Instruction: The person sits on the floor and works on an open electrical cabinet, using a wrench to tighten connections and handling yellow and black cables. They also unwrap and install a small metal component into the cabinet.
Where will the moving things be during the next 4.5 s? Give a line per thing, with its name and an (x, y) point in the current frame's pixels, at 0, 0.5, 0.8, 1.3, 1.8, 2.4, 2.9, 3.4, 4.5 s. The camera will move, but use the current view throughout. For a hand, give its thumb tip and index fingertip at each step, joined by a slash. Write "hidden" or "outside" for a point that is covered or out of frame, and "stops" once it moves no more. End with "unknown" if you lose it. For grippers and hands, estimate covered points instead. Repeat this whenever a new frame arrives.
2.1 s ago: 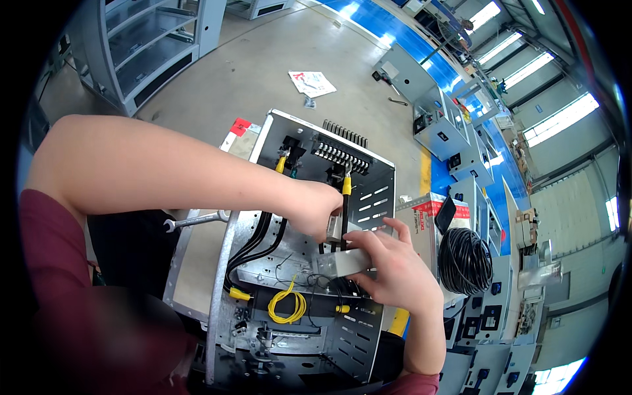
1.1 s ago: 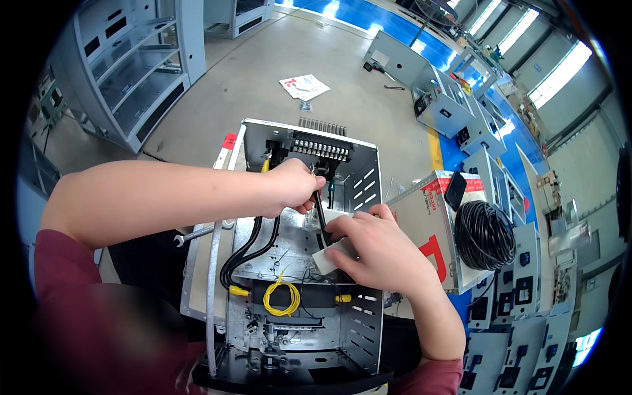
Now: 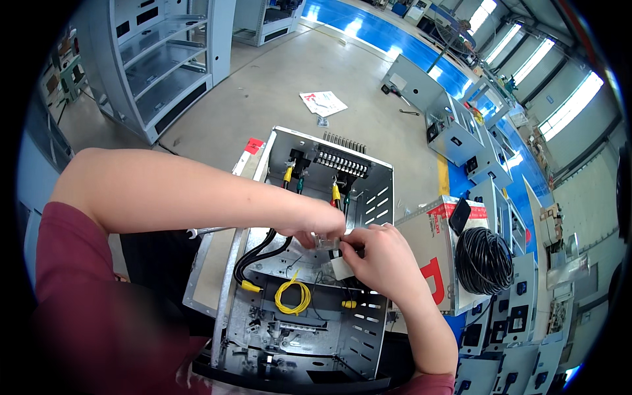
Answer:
black cable with yellow end sleeves: (337, 202) (336, 213) (334, 208) (330, 215) (337, 227) (334, 215) (333, 216) (342, 223) (337, 218)
left hand: (342, 232)/(335, 238) (334, 245)/(334, 245) (333, 253)/(338, 250) (333, 196)/(332, 201) (337, 185)/(339, 188) (337, 176)/(338, 184) (338, 189)/(339, 190) (339, 182)/(342, 187) (343, 186)/(344, 195)
right hand: (347, 246)/(350, 248) (346, 247)/(349, 249) (342, 233)/(346, 226) (338, 215)/(343, 212) (335, 209)/(342, 212) (332, 199)/(338, 200) (337, 207)/(338, 208) (338, 209)/(340, 206) (349, 182)/(342, 179)

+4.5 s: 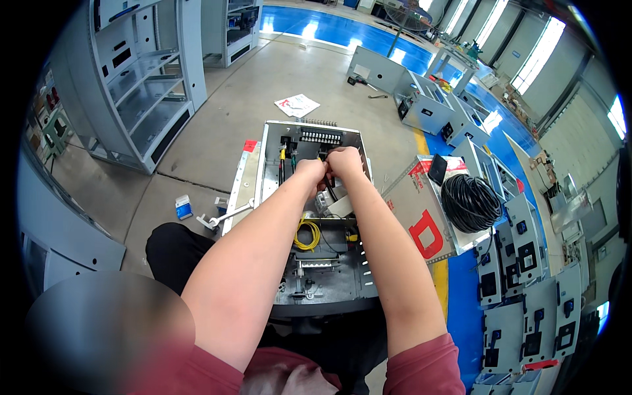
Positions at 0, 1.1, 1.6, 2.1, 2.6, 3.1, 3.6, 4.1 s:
black cable with yellow end sleeves: (330, 188) (337, 195) (343, 193) (347, 194) (347, 187) (332, 184) (324, 193) (328, 188)
left hand: (328, 161)/(331, 167) (332, 171)/(327, 172) (333, 165)/(329, 169) (342, 168)/(338, 171) (323, 167)/(323, 172) (334, 167)/(320, 165) (333, 185)/(320, 168) (333, 174)/(321, 164)
right hand: (333, 156)/(326, 156) (332, 161)/(334, 156) (336, 161)/(336, 156) (341, 159)/(339, 157) (331, 154)/(329, 158) (343, 170)/(344, 172) (362, 234)/(365, 225) (346, 173)/(341, 161)

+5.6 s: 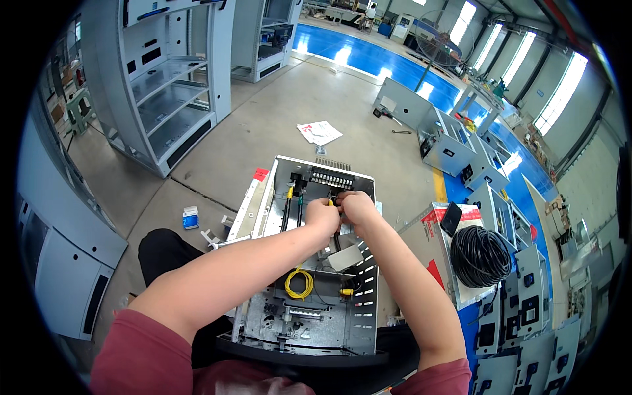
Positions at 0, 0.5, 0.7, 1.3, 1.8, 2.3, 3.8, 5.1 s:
black cable with yellow end sleeves: (337, 240) (340, 238) (344, 235) (349, 236) (358, 236) (357, 240) (343, 229) (339, 223)
left hand: (333, 210)/(339, 206) (339, 207)/(346, 209) (343, 205)/(344, 207) (323, 211)/(326, 216) (254, 214)/(258, 205) (272, 218)/(272, 213) (326, 200)/(326, 202) (332, 198)/(333, 200)
right hand: (342, 203)/(331, 199) (345, 205)/(333, 201) (346, 201)/(336, 198) (334, 199)/(343, 198) (344, 204)/(350, 201) (344, 206)/(351, 201) (335, 205)/(342, 201) (340, 197)/(338, 200)

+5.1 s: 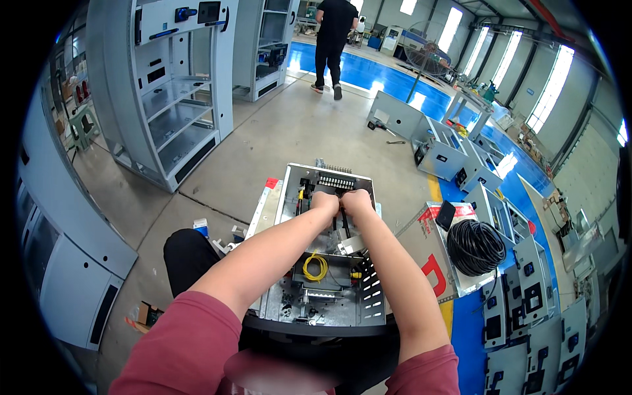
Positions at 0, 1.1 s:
left hand: (338, 203)/(339, 205) (271, 219)/(274, 216)

